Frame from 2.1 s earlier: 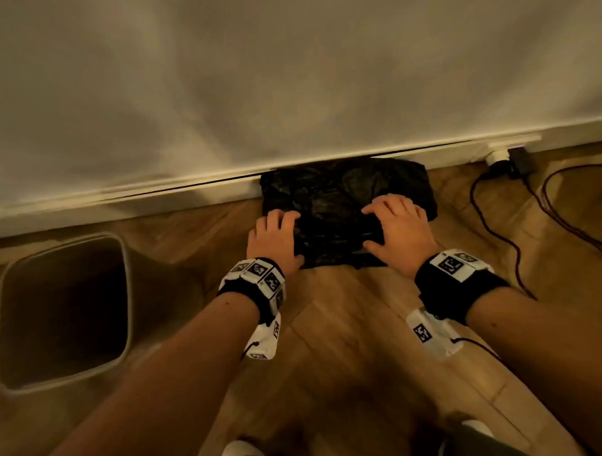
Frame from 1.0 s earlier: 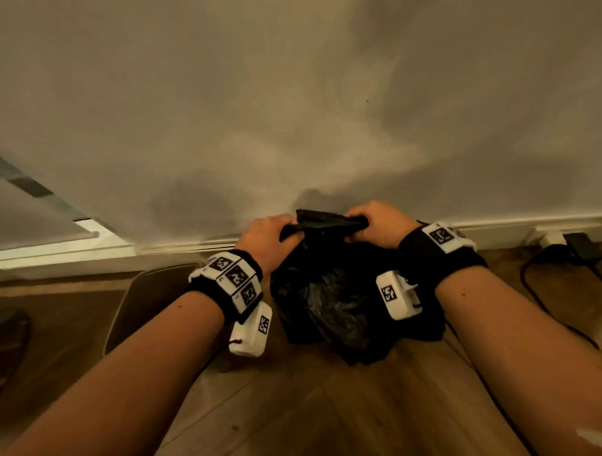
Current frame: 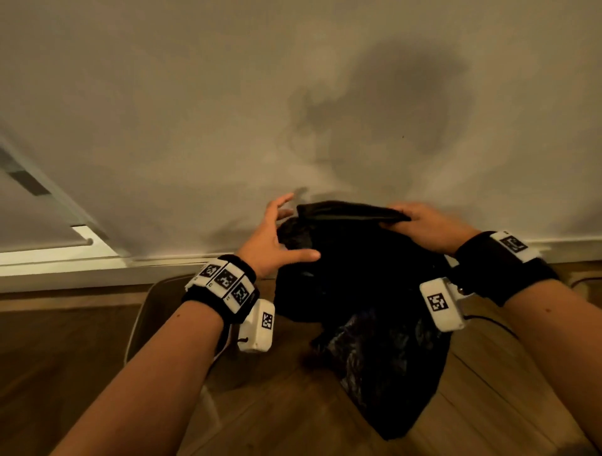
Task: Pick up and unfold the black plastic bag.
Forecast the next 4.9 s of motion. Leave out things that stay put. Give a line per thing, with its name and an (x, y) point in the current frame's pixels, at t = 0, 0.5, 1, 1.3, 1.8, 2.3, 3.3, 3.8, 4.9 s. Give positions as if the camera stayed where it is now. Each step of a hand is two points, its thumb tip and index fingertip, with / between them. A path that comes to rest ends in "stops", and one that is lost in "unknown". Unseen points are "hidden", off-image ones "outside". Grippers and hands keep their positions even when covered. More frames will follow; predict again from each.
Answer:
black plastic bag: (372, 301) (384, 277) (373, 316) (355, 340) (377, 310) (387, 326) (408, 268) (399, 278) (382, 314)
left hand: (316, 255)/(294, 199) (286, 260)/(279, 250) (317, 229)/(307, 231) (332, 231)/(325, 224) (290, 271)/(282, 255) (333, 211)/(331, 206) (290, 212)/(285, 214) (287, 236)/(289, 240) (324, 229)/(321, 235)
right hand: (381, 224)/(375, 226) (417, 185)/(399, 180) (373, 210)/(383, 159) (340, 237)/(341, 228) (407, 171)/(396, 170) (359, 238)/(352, 212) (463, 136)/(462, 138) (446, 162)/(455, 148) (332, 191)/(347, 182)

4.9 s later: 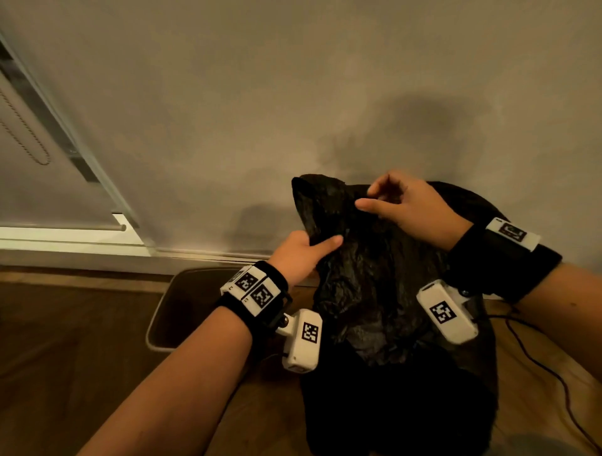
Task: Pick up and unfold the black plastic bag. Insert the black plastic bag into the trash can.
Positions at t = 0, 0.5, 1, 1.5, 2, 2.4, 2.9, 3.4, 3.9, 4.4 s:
black plastic bag: (390, 320) (395, 334) (380, 248) (350, 312) (373, 348) (369, 353) (349, 316) (350, 303) (345, 327) (343, 360)
left hand: (346, 236)/(341, 242) (358, 217)/(368, 238) (312, 215)/(312, 223) (296, 226)/(301, 200) (363, 243)/(362, 251) (340, 254)/(341, 267) (286, 236)/(311, 233) (299, 251)/(311, 258) (298, 253)/(316, 261) (329, 253)/(328, 275)
right hand: (358, 202)/(370, 197) (356, 261)/(341, 225) (424, 77)/(421, 91) (367, 152)/(407, 143) (363, 238)/(364, 243) (358, 244)/(347, 250) (375, 217)/(356, 234) (417, 225)/(425, 248) (436, 218)/(435, 211) (348, 291)/(352, 298)

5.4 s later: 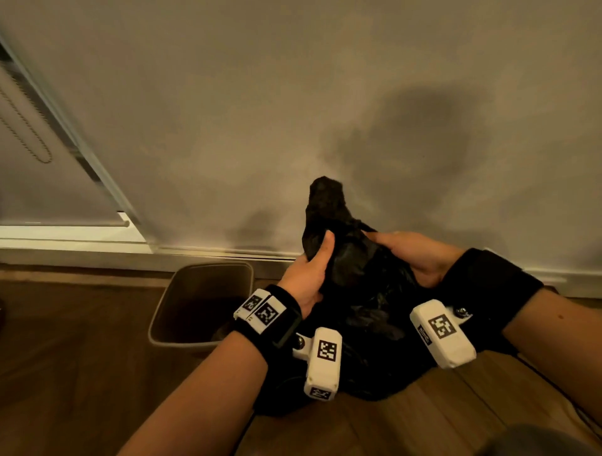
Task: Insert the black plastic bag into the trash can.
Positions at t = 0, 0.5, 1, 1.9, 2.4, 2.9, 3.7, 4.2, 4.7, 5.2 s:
black plastic bag: (362, 310) (357, 307) (344, 290) (358, 297) (374, 335) (362, 304) (367, 287) (360, 317) (367, 271) (349, 254)
left hand: (339, 231)/(347, 246) (357, 254)/(319, 204) (297, 227)/(297, 237) (288, 235)/(262, 213) (352, 257)/(349, 263) (291, 215)/(299, 220) (302, 252)/(289, 232) (315, 219)/(331, 227) (289, 236)/(310, 284) (284, 227)/(325, 240)
right hand: (357, 235)/(350, 256) (367, 216)/(362, 254) (365, 206)/(389, 190) (395, 197)/(369, 223) (358, 216)/(348, 240) (352, 211)/(374, 207) (394, 222)/(379, 227) (338, 260)/(334, 255) (407, 172)/(400, 180) (391, 196)/(370, 205)

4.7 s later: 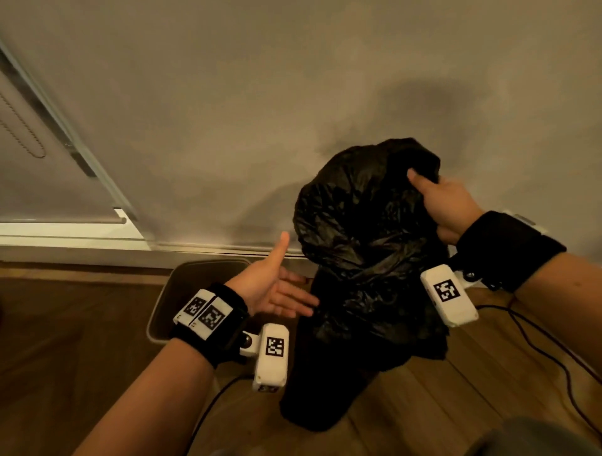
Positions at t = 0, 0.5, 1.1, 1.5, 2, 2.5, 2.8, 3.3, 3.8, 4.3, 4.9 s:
black plastic bag: (367, 268) (349, 250) (353, 273) (342, 300) (286, 237) (146, 206) (148, 268) (193, 297) (238, 326) (200, 324) (218, 303)
left hand: (288, 232)/(310, 281) (283, 223)/(324, 237) (335, 223)/(338, 210) (319, 251)/(312, 223) (245, 195)/(243, 167) (53, 183)/(58, 162) (91, 243)/(88, 228) (155, 274)/(158, 274) (205, 310)/(206, 306) (165, 294)/(162, 281) (195, 271)/(159, 254)
right hand: (408, 167)/(401, 175) (392, 192)/(371, 200) (372, 208)/(349, 215) (357, 216)/(346, 225) (333, 254)/(334, 248) (211, 189)/(209, 196) (198, 257)/(194, 257) (232, 291)/(247, 257) (277, 288)/(269, 290) (237, 308)/(233, 306) (233, 330)/(233, 294)

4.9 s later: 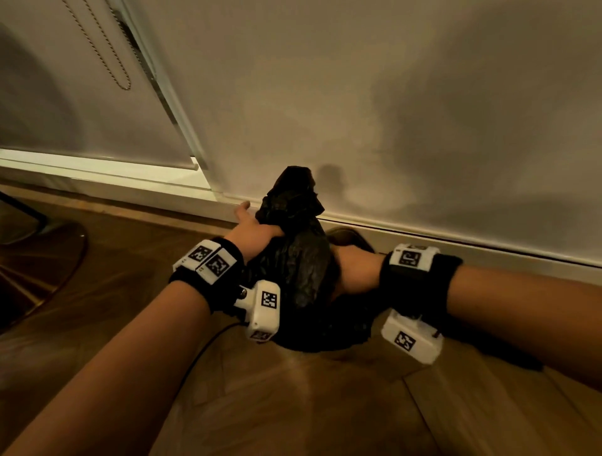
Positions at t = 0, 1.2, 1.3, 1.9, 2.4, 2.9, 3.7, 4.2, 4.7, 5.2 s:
black plastic bag: (303, 268) (313, 275) (315, 277) (333, 292) (323, 295) (308, 266) (295, 273) (313, 285) (324, 273) (335, 281)
left hand: (284, 230)/(244, 205) (264, 265)/(258, 238) (271, 270)/(265, 235) (276, 268)/(274, 273) (283, 285)/(268, 297) (280, 254)/(244, 234) (259, 319)/(247, 319) (239, 295)/(233, 290) (260, 241)/(250, 272) (274, 307)/(274, 310)
right hand: (320, 300)/(317, 260) (359, 291)/(342, 260) (350, 282)/(331, 248) (363, 243)/(366, 240) (351, 350)/(315, 254) (350, 274)/(341, 257) (313, 304)/(320, 308) (358, 229)/(347, 217) (359, 245)/(382, 238) (395, 290)/(385, 285)

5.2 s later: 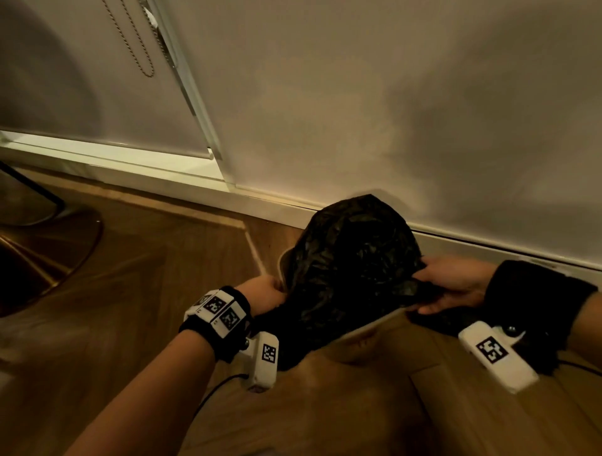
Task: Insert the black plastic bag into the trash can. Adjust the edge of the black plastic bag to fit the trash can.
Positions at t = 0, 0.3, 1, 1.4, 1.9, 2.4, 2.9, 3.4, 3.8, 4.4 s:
black plastic bag: (346, 273) (355, 277) (347, 288) (354, 286) (362, 302) (354, 301) (347, 274) (348, 264) (346, 257) (333, 279)
left hand: (285, 295)/(284, 299) (309, 240)/(299, 244) (261, 258)/(257, 263) (332, 311)/(332, 263) (328, 301)/(321, 259) (293, 307)/(294, 279) (307, 265)/(309, 238) (299, 310)/(315, 284) (332, 304)/(336, 295) (287, 306)/(308, 293)
right hand: (407, 284)/(397, 279) (399, 236)/(395, 251) (434, 263)/(429, 277) (384, 340)/(354, 291) (444, 331)/(418, 321) (393, 331)/(362, 306) (354, 318)/(342, 292) (385, 317)/(375, 294) (385, 311)/(388, 298) (389, 321)/(378, 300)

